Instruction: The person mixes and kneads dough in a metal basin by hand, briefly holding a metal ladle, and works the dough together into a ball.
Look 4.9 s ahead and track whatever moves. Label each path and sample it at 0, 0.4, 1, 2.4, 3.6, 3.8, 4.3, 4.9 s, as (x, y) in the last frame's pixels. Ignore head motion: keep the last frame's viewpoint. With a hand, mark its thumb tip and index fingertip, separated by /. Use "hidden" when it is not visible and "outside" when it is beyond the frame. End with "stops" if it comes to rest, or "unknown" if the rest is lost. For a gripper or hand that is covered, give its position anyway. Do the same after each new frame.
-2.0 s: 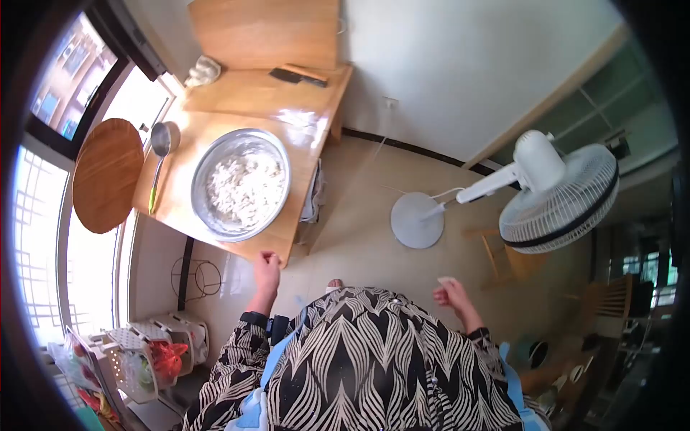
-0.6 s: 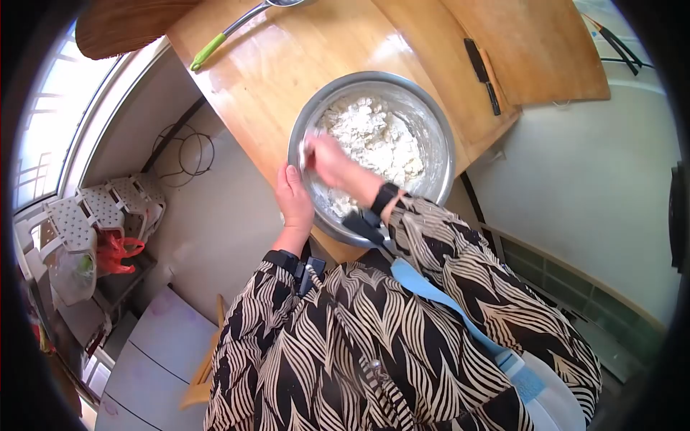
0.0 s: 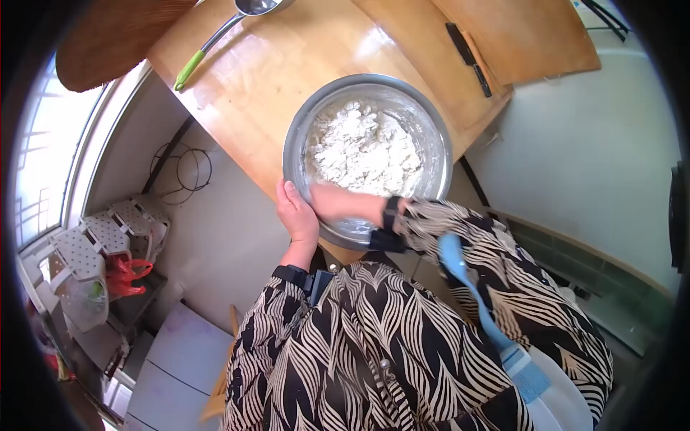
shaggy white dough: (364, 153) (366, 157) (366, 159) (364, 158) (364, 158) (367, 158) (367, 160) (350, 159)
left hand: (288, 183)/(287, 175) (293, 194)/(289, 187) (291, 188)/(292, 182) (289, 182)/(293, 181) (288, 178)/(293, 180) (287, 178)/(291, 180) (293, 167)/(284, 158) (300, 156)/(284, 137)
right hand: (316, 199)/(318, 200) (334, 216)/(335, 213) (309, 184)/(304, 184) (375, 226)/(377, 224) (374, 217)/(375, 213) (318, 202)/(323, 199) (398, 185)/(396, 196) (341, 112)/(344, 110)

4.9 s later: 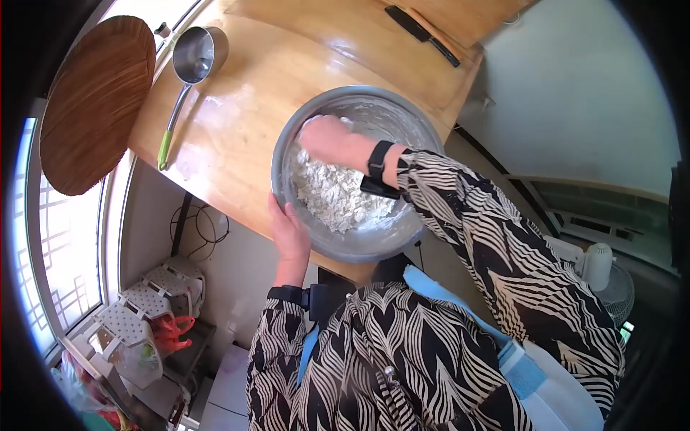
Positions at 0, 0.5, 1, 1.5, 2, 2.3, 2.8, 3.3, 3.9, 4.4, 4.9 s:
large metal basin: (358, 175) (363, 176) (365, 177) (365, 174) (365, 175) (364, 174) (366, 174) (367, 176) (370, 174) stops
shaggy white dough: (343, 186) (355, 188) (352, 181) (361, 181) (361, 178) (356, 184) (361, 185) (364, 181) (367, 179) (364, 183) (363, 191)
left hand: (288, 204)/(270, 190) (293, 214)/(277, 206) (295, 214)/(279, 206) (297, 214)/(281, 208) (297, 211)/(288, 206) (300, 214)/(286, 209) (301, 212)/(289, 208) (304, 208)/(290, 203) (304, 207)/(293, 201) stops
right hand: (316, 148)/(319, 145) (312, 185)/(316, 182) (368, 131)/(371, 132) (326, 202)/(323, 191) (421, 176)/(419, 178) (351, 116)/(355, 122) (348, 142)/(351, 138) (398, 137)/(394, 145) (373, 235)/(361, 219) (363, 199)/(351, 178) (319, 169)/(330, 158)

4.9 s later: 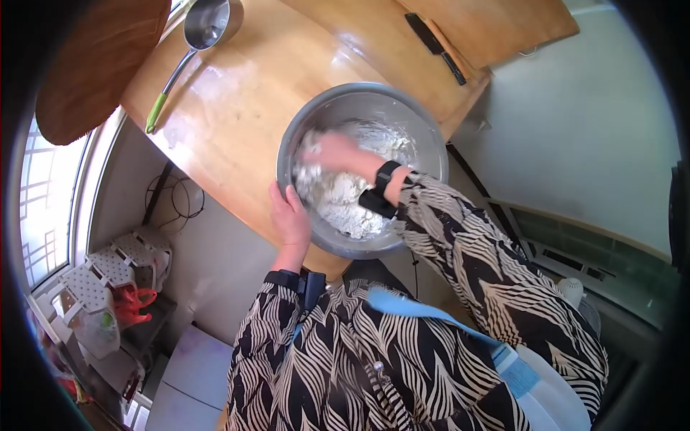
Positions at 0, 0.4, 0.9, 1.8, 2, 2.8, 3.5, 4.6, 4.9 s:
large metal basin: (362, 170) (364, 171) (367, 171) (369, 169) (372, 169) (373, 171) (376, 170) stops
shaggy white dough: (347, 185) (361, 186) (352, 186) (368, 187) (368, 185) (364, 190) (360, 186) (355, 195) (361, 189)
left hand: (289, 186)/(279, 179) (289, 186)/(280, 181) (292, 182)/(280, 177) (294, 181)/(284, 178) (295, 181)/(285, 178) (296, 179)/(290, 178) (300, 179)/(287, 175) stops
right hand: (307, 157)/(320, 148) (379, 220)/(373, 208) (373, 207)/(371, 196) (383, 208)/(370, 199) (359, 189)/(347, 183) (388, 177)/(397, 161) (366, 192)/(360, 166) (358, 191)/(344, 175) (383, 187)/(379, 169)

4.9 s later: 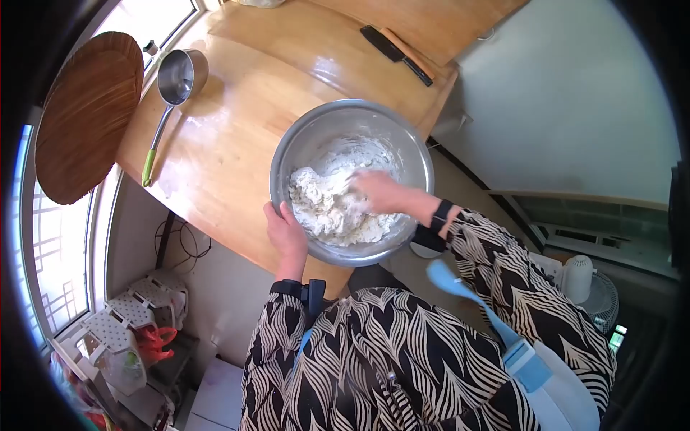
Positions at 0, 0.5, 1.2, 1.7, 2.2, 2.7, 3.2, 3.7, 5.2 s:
large metal basin: (351, 182) (352, 180) (358, 179) (362, 185) (343, 183) (337, 183) (335, 178) (333, 179) (332, 187)
shaggy white dough: (339, 205) (336, 212) (339, 209) (349, 205) (328, 201) (313, 202) stops
left hand: (284, 203)/(275, 203) (286, 203)/(276, 203) (290, 200)/(281, 201) (291, 194)/(285, 196) (269, 188)/(262, 189) (276, 221)/(263, 221) (277, 221)/(265, 221) (277, 221)/(265, 222) (279, 223)/(272, 222)
right hand: (357, 199)/(352, 183) (313, 197)/(310, 196) (325, 172)/(319, 163) (367, 177)/(374, 172) (319, 165)/(320, 154) (331, 187)/(330, 186) (337, 176)/(330, 170) (351, 167)/(346, 164) (371, 176)/(372, 171)

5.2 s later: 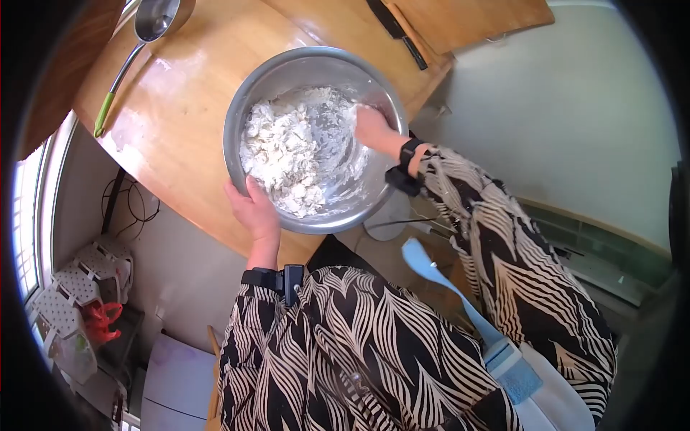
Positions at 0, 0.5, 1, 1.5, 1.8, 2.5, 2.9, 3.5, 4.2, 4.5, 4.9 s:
large metal basin: (316, 140) (318, 140) (320, 142) (322, 142) (322, 142) (323, 143) (324, 143) (323, 147) (333, 152) stops
shaggy white dough: (285, 155) (283, 154) (284, 156) (284, 155) (284, 155) (286, 156) (288, 157) (286, 156) (293, 161) (316, 160) (311, 176)
right hand: (350, 140)/(351, 135) (338, 161)/(337, 153) (334, 150)/(334, 146) (324, 174)/(320, 169) (342, 140)/(344, 132) (347, 129)/(346, 122) (340, 129)/(338, 122) (345, 177)/(341, 171) (298, 180)/(289, 159) (357, 160)/(352, 142) (274, 138)/(288, 128)

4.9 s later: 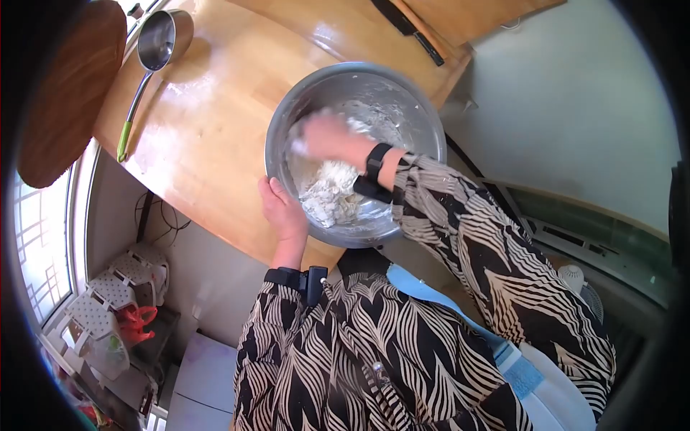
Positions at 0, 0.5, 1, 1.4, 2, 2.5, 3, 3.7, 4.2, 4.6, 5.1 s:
large metal basin: (356, 154) (359, 157) (358, 157) (357, 157) (355, 158) (358, 158) (360, 161) (374, 165) (364, 170) (356, 168) (347, 171)
shaggy white dough: (337, 179) (358, 170) (365, 163) (360, 172) (365, 161) (372, 165) (369, 167) (366, 182) (358, 179) (341, 173) (342, 177)
left hand: (274, 179)/(275, 179) (277, 177)/(278, 175) (277, 176)/(276, 175) (279, 176)/(279, 176) (279, 176)/(281, 177) (279, 175)/(280, 176) (279, 176)/(284, 177) (292, 169)/(293, 173) (290, 213)/(290, 214) (307, 233)/(313, 234) (315, 244)/(320, 248)
right hand: (298, 144)/(311, 134) (372, 194)/(359, 179) (326, 201)/(322, 196) (316, 135)/(315, 130) (329, 181)/(323, 175) (353, 210)/(347, 206) (371, 141)/(374, 113) (344, 179)/(326, 167) (385, 193)/(404, 151) (341, 170)/(346, 133) (331, 194)/(318, 177)

